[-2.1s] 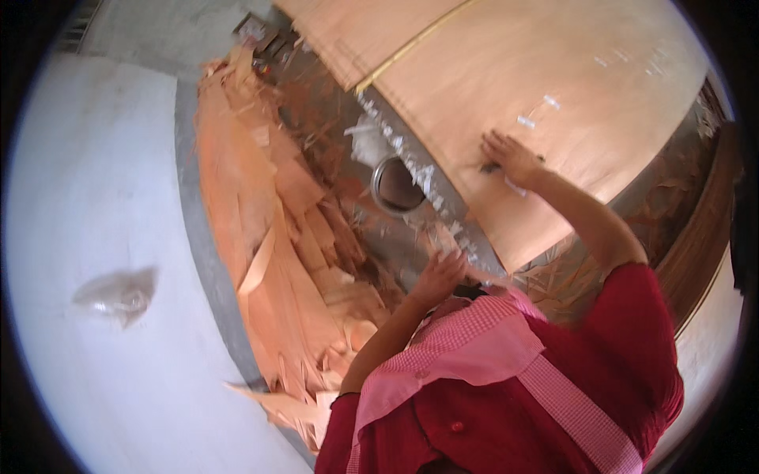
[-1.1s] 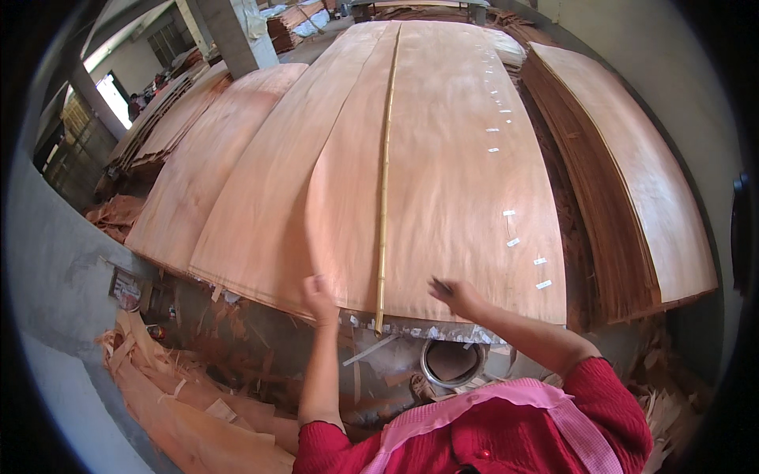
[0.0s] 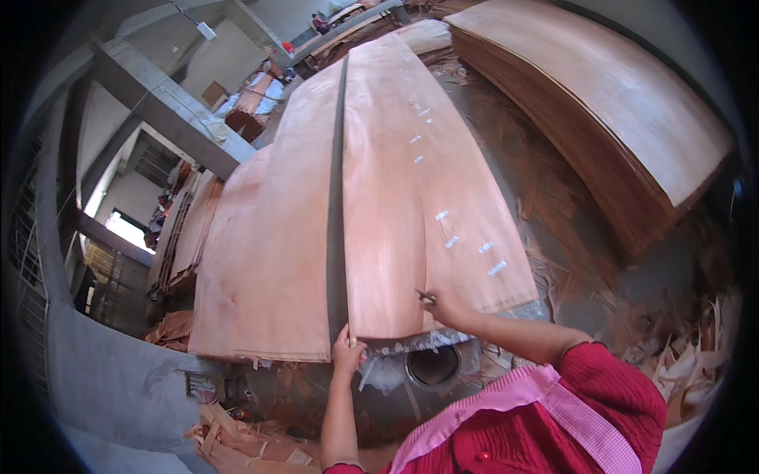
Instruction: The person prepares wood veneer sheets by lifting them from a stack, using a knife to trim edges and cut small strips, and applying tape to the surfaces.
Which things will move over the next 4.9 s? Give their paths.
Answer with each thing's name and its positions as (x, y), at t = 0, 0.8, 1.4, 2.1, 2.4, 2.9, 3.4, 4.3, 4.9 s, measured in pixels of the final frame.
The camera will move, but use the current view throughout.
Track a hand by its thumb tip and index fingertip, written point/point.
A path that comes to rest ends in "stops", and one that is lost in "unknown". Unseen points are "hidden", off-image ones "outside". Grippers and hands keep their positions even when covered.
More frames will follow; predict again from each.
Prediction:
black knife: (427, 297) (660, 224) hidden hidden hidden hidden hidden hidden hidden
long bamboo stick: (345, 201) (582, 112) (684, 69) hidden hidden hidden hidden hidden hidden
veneer sheet with tape patches: (409, 196) (501, 140) (577, 90) (623, 86) (622, 90) (627, 98) (624, 103) (651, 127) (653, 139)
left hand: (363, 344)/(352, 323) (624, 166)/(599, 148) (706, 97)/(690, 85) unknown
right hand: (418, 306)/(426, 302) (648, 229)/(642, 219) unknown

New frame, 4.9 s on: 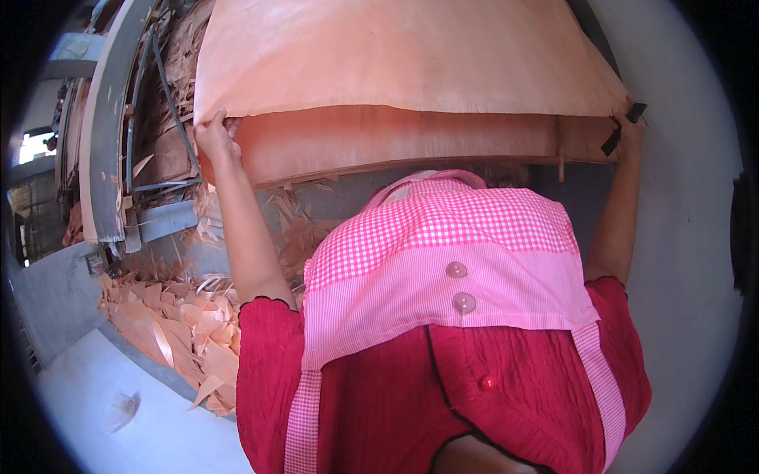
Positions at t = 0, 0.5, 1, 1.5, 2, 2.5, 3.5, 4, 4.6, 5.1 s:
black knife: (624, 128) (588, 139) (576, 139) (587, 142) (558, 160) (650, 250) (497, 112) (476, 118) (483, 129) (484, 135)
long bamboo stick: (561, 164) (561, 164) (561, 164) (566, 155) (601, 97) (628, 31) outside outside outside outside
veneer sheet with tape patches: (397, 41) (392, 61) (404, 40) (373, 39) outside stops
left hand: (223, 108)/(216, 108) (272, 159)/(272, 159) (265, 164)/(268, 162) (366, 150)/(377, 134) (359, 158)/(371, 141) (362, 157)/(374, 139) (300, 120)/(291, 107) outside outside outside
right hand: (614, 107)/(624, 96) (570, 139)/(578, 138) (560, 139)/(568, 136) (572, 134)/(576, 132) (551, 157)/(559, 153) (648, 234)/(645, 232) (485, 114)/(488, 115) (465, 114)/(476, 116) (468, 124)/(483, 124) (469, 132)/(486, 132)

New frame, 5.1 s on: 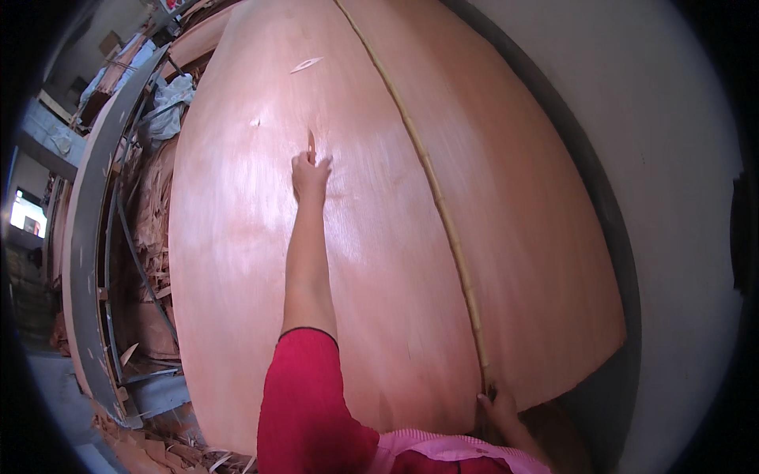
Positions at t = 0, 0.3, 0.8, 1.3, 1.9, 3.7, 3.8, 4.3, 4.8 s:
black knife: (491, 393) (502, 396) (492, 411) (422, 450) (161, 440) (96, 379) (94, 376) (100, 387) (103, 396)
long bamboo stick: (426, 166) (426, 156) (358, 187) (287, 317) (77, 374) (63, 337) (64, 340) (69, 346) (71, 348)
veneer sheet with small knot holes: (49, 306) (49, 306) (49, 306) (49, 306) (49, 306) (49, 306) (49, 306) (49, 306) (78, 347)
small veneer sliver: (311, 143) (283, 162) hidden hidden hidden hidden hidden hidden hidden
left hand: (324, 157)/(312, 156) (296, 182)/(284, 173) (269, 317)/(263, 305) (249, 468)/(221, 459) outside (92, 394)/(93, 396) stops
right hand: (478, 397)/(492, 386) (486, 398)/(496, 386) (477, 411)/(479, 407) (403, 446)/(408, 448) (144, 426)/(148, 429) (98, 385)/(97, 380) (98, 384)/(96, 378) (98, 387)/(100, 385) (101, 394)/(102, 392)

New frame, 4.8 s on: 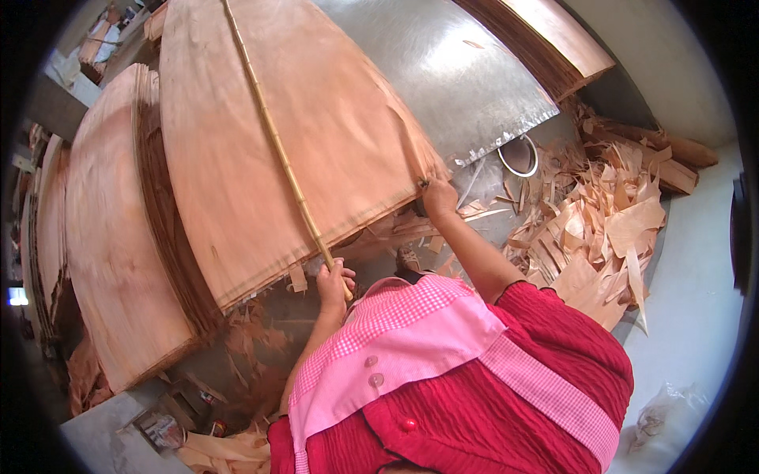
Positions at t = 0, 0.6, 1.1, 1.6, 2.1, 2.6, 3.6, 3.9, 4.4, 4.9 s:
black knife: (423, 193) (276, 240) (336, 151) (483, 95) (550, 155) (549, 98) (569, 109) (571, 108) (538, 89) (431, 51)
long bamboo stick: (272, 130) (231, 157) (154, 222) (506, 39) (535, 66) (556, 42) (562, 39) (563, 39) (555, 29) (450, 66)
veneer sheet with small knot holes: (291, 130) (260, 106) (210, 143) (276, 94) (325, 96) (360, 60) (386, 39) (374, 44) (252, 141) (252, 141)
left hand: (339, 261)/(342, 261) (361, 267)/(347, 253) (303, 239)/(293, 224) (439, 173)/(427, 165) (399, 273)/(395, 264) (411, 165)/(408, 163) (411, 155)/(401, 160) (409, 154)/(402, 159) (448, 155)/(450, 157) (520, 313)/(516, 313)
right hand: (421, 184)/(429, 172) (264, 254)/(261, 247) (292, 147)/(300, 145) (462, 85)/(469, 95) (541, 155)/(543, 158) (541, 94)/(543, 104) (561, 105)/(566, 109) (564, 107)/(568, 110) (525, 77)/(531, 83) (427, 58)/(419, 50)

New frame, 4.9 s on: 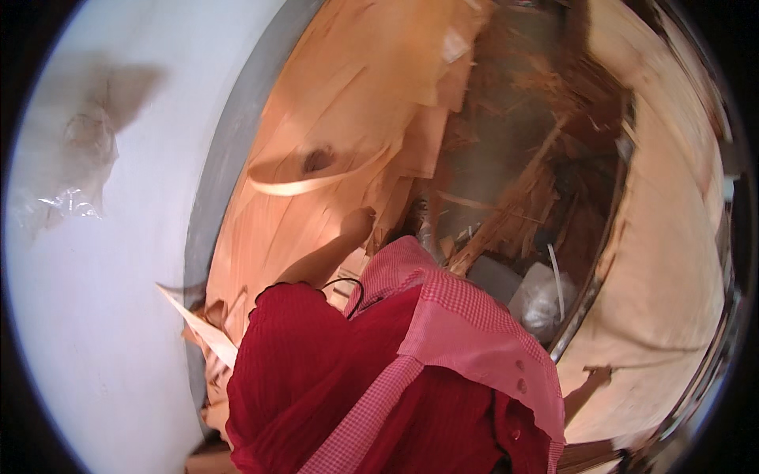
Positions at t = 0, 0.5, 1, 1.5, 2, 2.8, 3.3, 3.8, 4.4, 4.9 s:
black knife: (598, 370) hidden hidden hidden hidden (456, 237) hidden hidden (593, 326) (435, 337)
curled veneer strip: (311, 185) (294, 197) (251, 260) (275, 252) (215, 271) (220, 270) hidden hidden hidden hidden
long wide veneer strip: hidden hidden hidden hidden hidden hidden hidden (271, 236) (268, 213) (274, 258)
left hand: (374, 220)/(374, 219) (305, 210)/(303, 204) (263, 272)/(245, 266) (302, 257)/(275, 254) (221, 268)/(215, 262) (234, 344)/(219, 351) (292, 275)/(284, 266) (319, 304)/(316, 297) (280, 273)/(270, 265) (298, 315)/(296, 304)
right hand: (598, 362)/(605, 362) (622, 318)/(626, 320) (630, 275)/(631, 275) (601, 249)/(611, 251) (492, 229)/(502, 219) (449, 239)/(453, 229) (600, 277)/(594, 287) (593, 296)/(585, 302) (600, 307)/(594, 312) (420, 345)/(429, 325)

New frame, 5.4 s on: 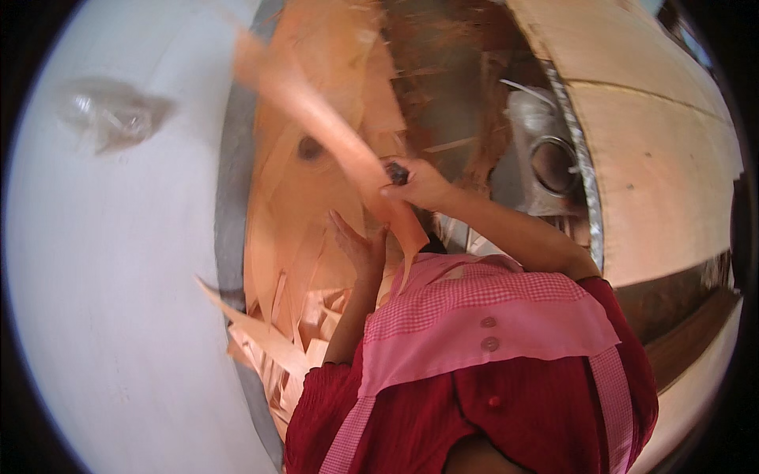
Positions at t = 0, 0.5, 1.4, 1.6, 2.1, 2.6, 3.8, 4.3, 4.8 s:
black knife: (396, 174) (568, 163) (658, 201) (656, 217) (626, 259) (578, 199) (531, 178) (534, 175) (547, 165)
long wide veneer strip: (332, 130) (536, 63) (656, 174) (658, 181) stops
narrow veneer strip: hidden (532, 123) (667, 60) (646, 72) (634, 29) stops
white tape strip: (525, 90) (525, 90) (525, 90) (528, 94) (533, 103) (539, 112) (529, 157) (546, 176) (415, 22)
left hand: (383, 225)/(332, 212) (491, 124)/(490, 124) (641, 45)/(645, 44) (643, 99)/(651, 93) (558, 85)/(561, 81) (532, 114)/(527, 110) (530, 153)/(538, 152) (541, 170)/(538, 169) (433, 5)/(437, 5)
right hand: (383, 192)/(376, 170) (558, 166)/(562, 144) (662, 179)/(661, 184) (664, 197)/(663, 204) (629, 241)/(627, 241) (568, 182)/(565, 184) (532, 169)/(530, 174) (545, 173)/(550, 171) (539, 151)/(541, 144)

